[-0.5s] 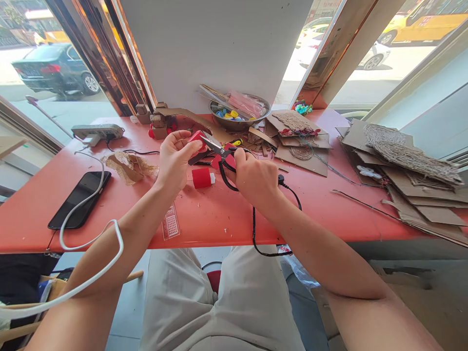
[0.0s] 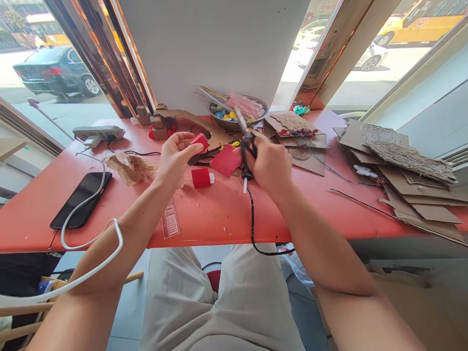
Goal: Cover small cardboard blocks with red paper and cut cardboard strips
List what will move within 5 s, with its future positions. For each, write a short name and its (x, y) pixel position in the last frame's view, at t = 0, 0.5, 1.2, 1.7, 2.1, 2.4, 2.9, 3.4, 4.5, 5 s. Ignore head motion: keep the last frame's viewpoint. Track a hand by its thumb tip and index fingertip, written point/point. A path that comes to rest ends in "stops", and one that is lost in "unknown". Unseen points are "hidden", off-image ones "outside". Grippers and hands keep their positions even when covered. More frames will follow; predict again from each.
black-handled scissors: (246, 137) (293, 144) (289, 165) stops
small red paper-covered block: (200, 142) (198, 163) (200, 166) (200, 165) (200, 167) (200, 167) (200, 167) (198, 168) (198, 168) (196, 164)
black hot glue gun: (248, 173) (248, 173) (248, 173) (248, 173) (248, 173) (248, 173) (248, 173) (248, 173) (281, 141) (259, 134)
left hand: (202, 145)/(188, 137) (200, 170)/(197, 155) (197, 174)/(198, 158) (194, 174)/(198, 157) (182, 149)/(178, 155) (199, 167)/(191, 158) (197, 173)/(193, 163) (195, 175)/(193, 169) (195, 173)/(191, 169) (194, 169)/(186, 162)
right hand: (239, 144)/(246, 149) (286, 152)/(297, 149) (244, 144)/(240, 139) (202, 170)/(195, 164) (204, 171)/(194, 165) (204, 173)/(193, 166) (205, 173)/(194, 163) (235, 135)/(235, 130) (269, 153)/(275, 152) (244, 144)/(255, 147)

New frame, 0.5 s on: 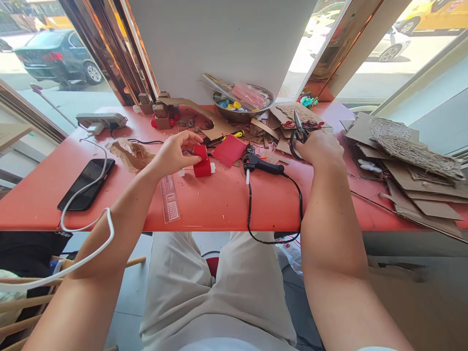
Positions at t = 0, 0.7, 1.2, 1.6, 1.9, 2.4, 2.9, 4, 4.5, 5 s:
black-handled scissors: (298, 135) (291, 154) stops
small red paper-covered block: (200, 152) (202, 155) (202, 154) (202, 156) (202, 156) (202, 156) (200, 157) (200, 157) (198, 153) (189, 143)
black hot glue gun: (258, 163) (258, 163) (258, 163) (258, 163) (258, 163) (258, 163) (258, 163) (284, 130) (260, 117) (222, 147)
left hand: (202, 159)/(199, 144) (199, 163)/(201, 147) (196, 163)/(200, 146) (184, 138)/(181, 144) (201, 156)/(193, 147) (198, 162)/(195, 152) (197, 163)/(195, 158) (196, 162)/(193, 158) (196, 157)/(188, 151) (189, 149)/(180, 138)
right hand: (290, 144)/(302, 141) (247, 134)/(243, 129) (204, 159)/(197, 152) (206, 161)/(196, 154) (205, 162)/(195, 154) (207, 162)/(196, 152) (239, 124)/(238, 120) (273, 145)/(278, 143) (247, 133)/(258, 136) (210, 158)/(232, 167)

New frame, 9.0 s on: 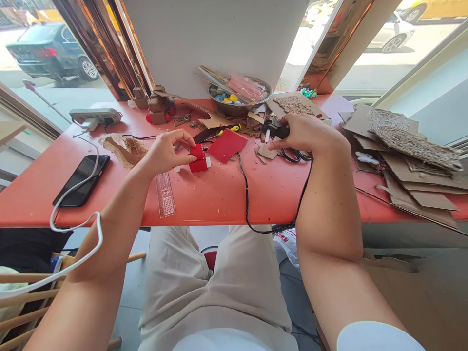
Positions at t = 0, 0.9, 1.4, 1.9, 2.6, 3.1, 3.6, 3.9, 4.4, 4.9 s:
small red paper-covered block: (197, 152) (197, 152) (198, 151) (198, 153) (198, 152) (196, 152) (187, 141) (176, 132) (163, 114) (196, 139)
red block with white ends: (198, 164) (198, 164) (198, 164) (200, 164) (200, 165) (198, 163) (191, 155) (183, 145) (173, 128) (198, 153)
black hot glue gun: (276, 130) (272, 163) stops
black pen: hidden hidden hidden hidden hidden hidden hidden hidden (204, 152) (215, 124)
red paper sheet: (227, 146) (227, 146) (227, 146) (227, 146) (227, 146) (227, 146) (227, 146) (214, 147) (227, 146) (242, 144)
left hand: (196, 157)/(191, 149) (193, 157)/(191, 151) (197, 161)/(190, 143) (198, 171)/(192, 160) (196, 170)/(190, 161) (197, 167)/(192, 159) (191, 159)/(185, 152) (182, 150)/(179, 139) (174, 135)/(166, 124) (196, 158)/(194, 148)
right hand: (263, 151)/(273, 136) (271, 175)/(274, 160) (203, 155)/(195, 144) (199, 157)/(194, 155) (199, 156)/(195, 155) (224, 127)/(222, 118) (259, 143)/(258, 151) (214, 152)/(209, 150) (206, 153)/(200, 153) (206, 114)/(224, 114)

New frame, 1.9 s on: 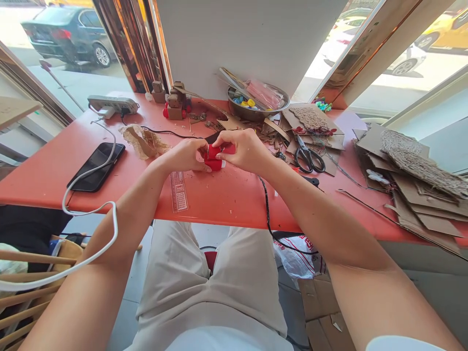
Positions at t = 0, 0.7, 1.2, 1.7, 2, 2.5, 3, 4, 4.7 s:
small red paper-covered block: (214, 152) (213, 152) (211, 151) (203, 140) (194, 129) (184, 110) (213, 138) (214, 134) (217, 134)
red block with white ends: (214, 164) (214, 165) (213, 163) (206, 153) (199, 142) (191, 125) (213, 152) stops
black pen: hidden hidden hidden hidden hidden (217, 152) (238, 126) (238, 160) (240, 164)
red paper sheet: (229, 149) (229, 149) (229, 149) (229, 149) (232, 149) (246, 149) (261, 149) stops
left hand: (211, 171)/(205, 159) (209, 169)/(204, 159) (211, 166)/(206, 158) (206, 157)/(200, 150) (198, 147)/(195, 136) (191, 132)/(184, 120) (211, 157)/(209, 147) (215, 152)/(218, 126) (217, 154)/(221, 127)
right hand: (215, 156)/(210, 154) (215, 156)/(211, 154) (244, 130)/(243, 121) (275, 149)/(273, 157) (228, 153)/(222, 150) (220, 153)/(214, 153) (232, 116)/(246, 117) (217, 146)/(213, 146) (222, 149)/(214, 153)

